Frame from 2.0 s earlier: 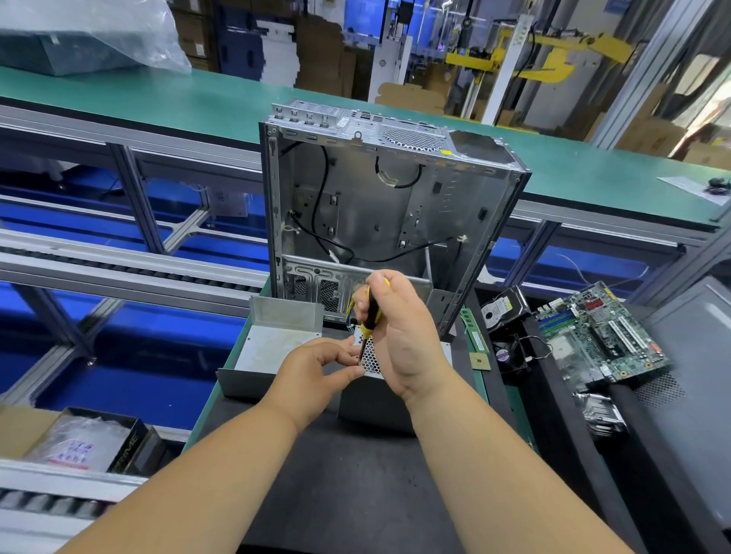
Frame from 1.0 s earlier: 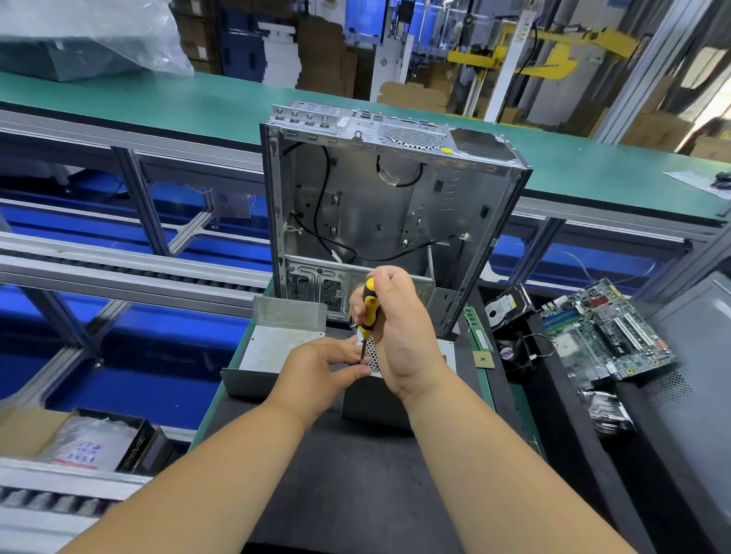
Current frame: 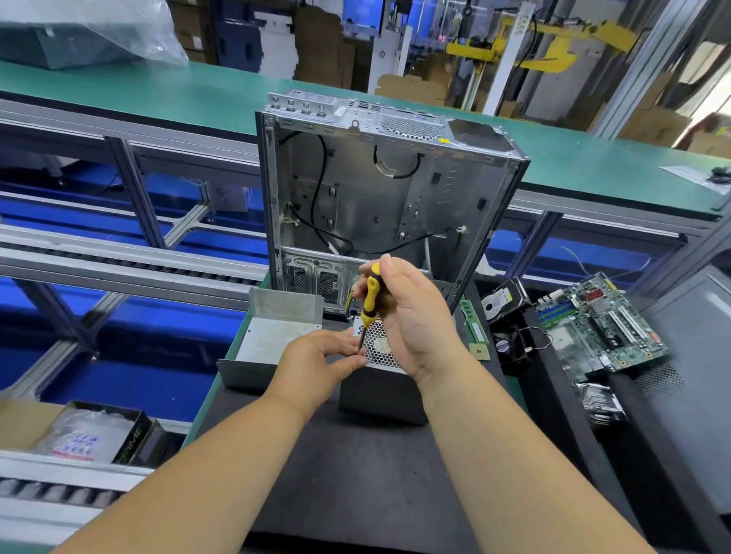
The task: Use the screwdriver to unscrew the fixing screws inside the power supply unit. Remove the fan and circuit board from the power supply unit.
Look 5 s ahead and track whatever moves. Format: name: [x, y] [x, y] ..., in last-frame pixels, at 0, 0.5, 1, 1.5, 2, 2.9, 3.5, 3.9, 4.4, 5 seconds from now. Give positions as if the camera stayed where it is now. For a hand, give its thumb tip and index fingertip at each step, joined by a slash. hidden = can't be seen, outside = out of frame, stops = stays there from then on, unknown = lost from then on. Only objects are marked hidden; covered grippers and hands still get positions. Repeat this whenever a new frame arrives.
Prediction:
yellow and black screwdriver: [369, 306] [372, 307] [378, 310] [387, 310] [393, 316] [540, 340] [607, 444] [603, 449] stops
power supply unit: [385, 375] [382, 378] [381, 378] [394, 372] [396, 373] [413, 368] stops
small black screw: hidden hidden hidden [359, 357] [360, 356] [457, 342] [560, 383] [570, 389] [566, 399] [509, 356]
left hand: [362, 362]/[363, 350] [363, 363]/[364, 352] [362, 364]/[362, 352] [362, 368]/[361, 350] [359, 358]/[359, 351] [456, 335]/[461, 331] [552, 380]/[562, 383] [562, 385]/[574, 389] [557, 401]/[569, 394] [504, 365]/[512, 353]
right hand: [380, 259]/[360, 274] [380, 264]/[373, 277] [408, 256]/[368, 284] [385, 288]/[385, 289] [399, 306]/[401, 281] [537, 363]/[539, 356] [608, 459]/[616, 459] [593, 455]/[612, 455] [565, 395]/[570, 404] [500, 364]/[508, 360]

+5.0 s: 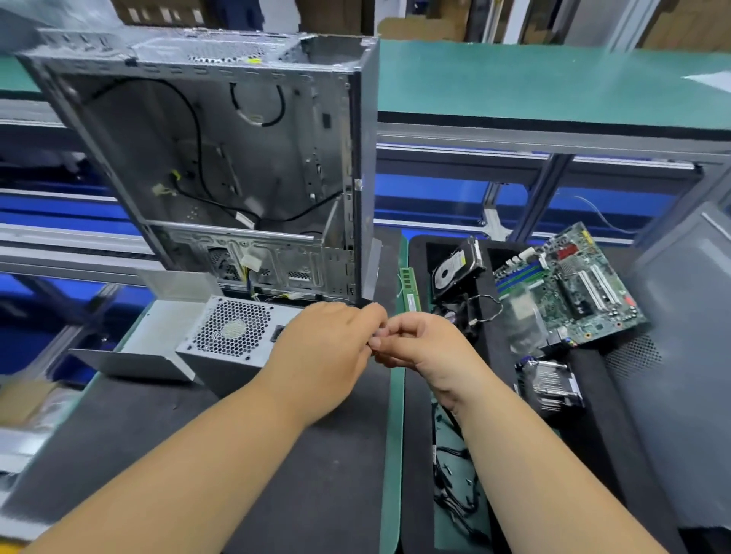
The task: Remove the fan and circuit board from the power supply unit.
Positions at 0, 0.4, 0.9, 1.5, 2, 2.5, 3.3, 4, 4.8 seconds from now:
power supply unit: [242, 348] [242, 348] [261, 354] [264, 355] [269, 346] [278, 368] [284, 370] [301, 379] [301, 379]
black power supply fan: hidden hidden hidden hidden hidden [238, 391] [234, 383] [261, 329] [247, 307]
small black screw: [375, 337] [377, 358] [368, 359] hidden hidden hidden hidden hidden hidden
left hand: [368, 348]/[374, 333] [333, 321]/[328, 300] [240, 300]/[234, 282] [226, 320]/[222, 314] [215, 348]/[199, 331] [215, 410]/[196, 392] [200, 372]/[198, 366] [232, 326]/[229, 305] [238, 333]/[234, 264]
right hand: [367, 347]/[374, 342] [381, 360]/[372, 352] [373, 362]/[366, 348] [287, 330]/[291, 328] [288, 353]/[289, 340] [285, 420]/[289, 406] [257, 372]/[252, 376] [306, 336]/[297, 332] [297, 322]/[279, 323]

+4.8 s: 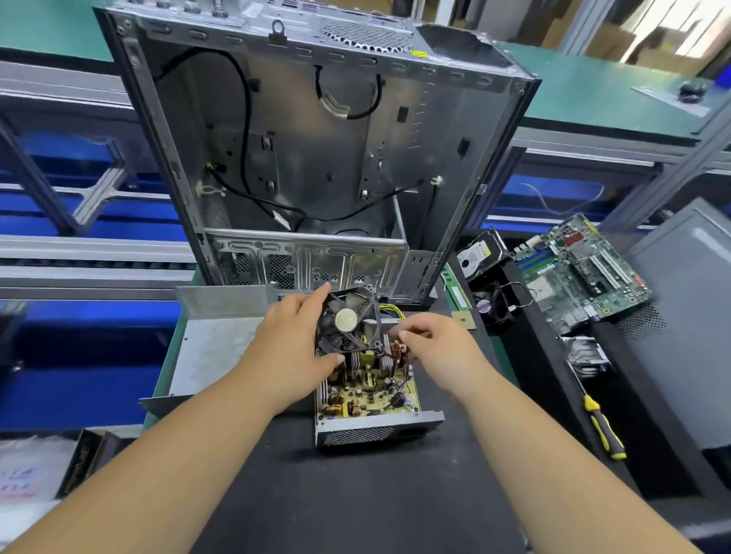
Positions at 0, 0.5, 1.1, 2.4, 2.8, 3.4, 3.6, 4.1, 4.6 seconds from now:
left hand: [345, 350]/[326, 274] [366, 352]/[348, 288] [392, 375]/[376, 295] [393, 373]/[380, 303] [392, 372]/[378, 304] [390, 372]/[377, 304] [389, 372]/[376, 305] [390, 371]/[377, 304] [383, 376]/[376, 304]
right hand: [403, 331]/[390, 334] [400, 366]/[395, 363] [393, 364]/[392, 364] [393, 366]/[388, 362] [394, 365]/[388, 363] [392, 366]/[386, 362] [390, 366]/[388, 365] [395, 368]/[387, 366] [420, 372]/[408, 367]

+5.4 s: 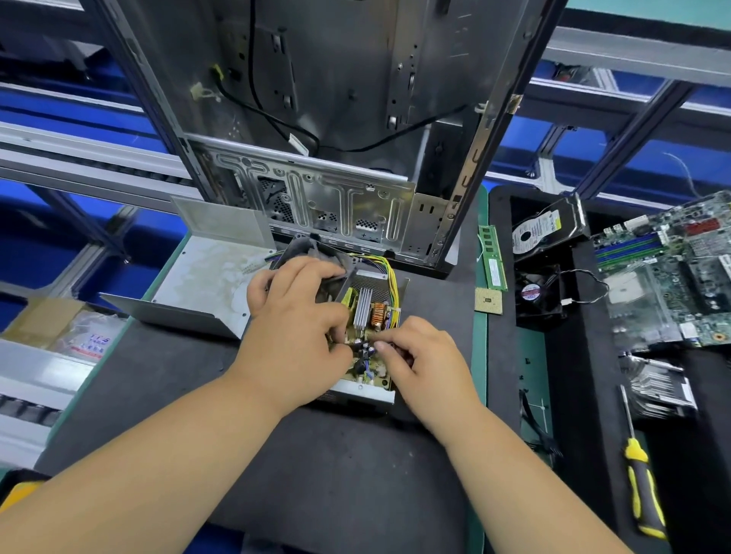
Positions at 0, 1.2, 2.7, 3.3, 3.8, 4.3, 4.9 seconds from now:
black power supply fan: [308, 260] [300, 256] [304, 254] [303, 256] [311, 271] [230, 227] [210, 266]
left hand: [336, 350]/[332, 350] [342, 331]/[354, 254] [348, 331]/[359, 253] [338, 330]/[358, 254] [324, 306]/[298, 208] [249, 233]/[216, 192] [216, 255]/[166, 249]
right hand: [378, 344]/[367, 337] [379, 328]/[388, 337] [377, 340]/[383, 340] [384, 300]/[383, 299] [410, 308]/[421, 310] [326, 238]/[329, 248] [252, 257]/[269, 265]

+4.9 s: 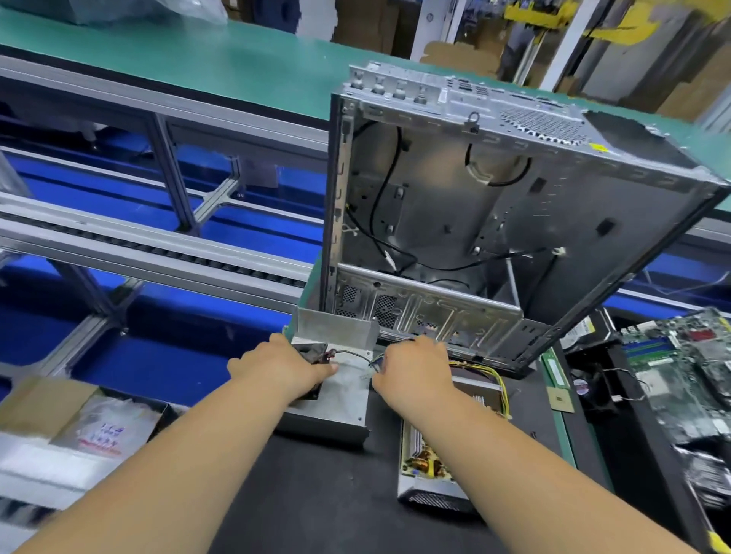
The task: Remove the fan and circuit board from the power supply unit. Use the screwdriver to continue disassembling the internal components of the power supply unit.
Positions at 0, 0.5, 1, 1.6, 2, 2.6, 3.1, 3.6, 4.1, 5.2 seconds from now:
yellow and black screwdriver: [718, 541] [718, 541] [718, 541] [718, 541] [724, 542] [708, 528] [601, 471] [575, 444] [589, 480] [568, 486]
power supply unit: [440, 451] [440, 451] [440, 451] [477, 470] [510, 467] [510, 467] [489, 463] [487, 465] [481, 442] [481, 443]
black power supply fan: [308, 366] [310, 390] [327, 399] [315, 387] stops
left hand: [339, 363]/[280, 353] [335, 357]/[277, 347] [359, 347]/[343, 350] [521, 441]/[534, 432] [627, 495]/[642, 485] [606, 484]/[617, 473] [457, 399]/[453, 365] [466, 429]/[477, 407] [504, 461]/[508, 455] [502, 456]/[502, 455]
right hand: [379, 367]/[391, 373] [375, 389]/[379, 393] [432, 370]/[435, 380] [625, 477]/[623, 476] [724, 544]/outside [718, 540]/[716, 530] [589, 480]/[589, 474] [573, 457]/[585, 450] [588, 465]/[620, 481] [572, 472]/[597, 480]

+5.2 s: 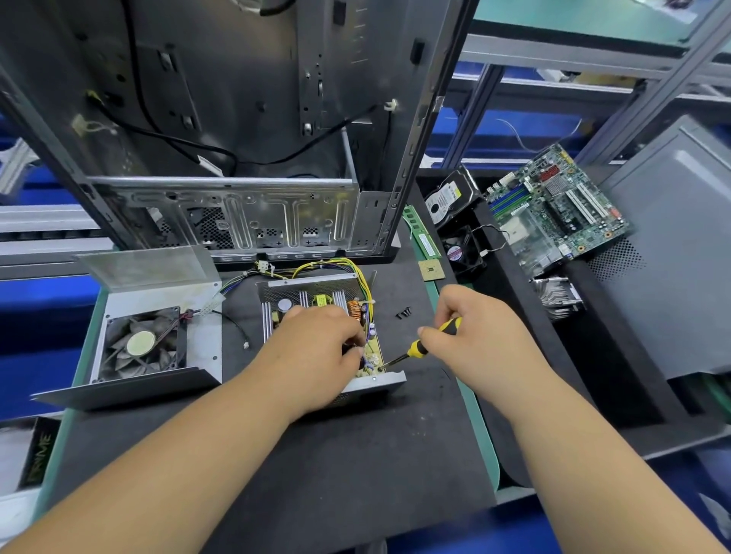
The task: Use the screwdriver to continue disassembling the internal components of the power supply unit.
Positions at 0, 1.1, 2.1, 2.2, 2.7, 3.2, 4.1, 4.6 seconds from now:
yellow and black screwdriver: [423, 346] [401, 341] [411, 340] [415, 340] [438, 332] [444, 338] [447, 342] [446, 348]
left hand: [363, 341]/[366, 340] [357, 339]/[363, 342] [361, 338]/[369, 331] [370, 339]/[379, 331] [362, 349]/[383, 343] [359, 351]/[383, 350] [359, 351]/[380, 349] [362, 350]/[383, 358]
right hand: [423, 332]/[443, 331] [389, 320]/[415, 318] [396, 316]/[409, 310] [393, 306]/[414, 308] [396, 307]/[411, 303] [401, 312]/[411, 304] [403, 306]/[407, 297] [399, 303]/[407, 304]

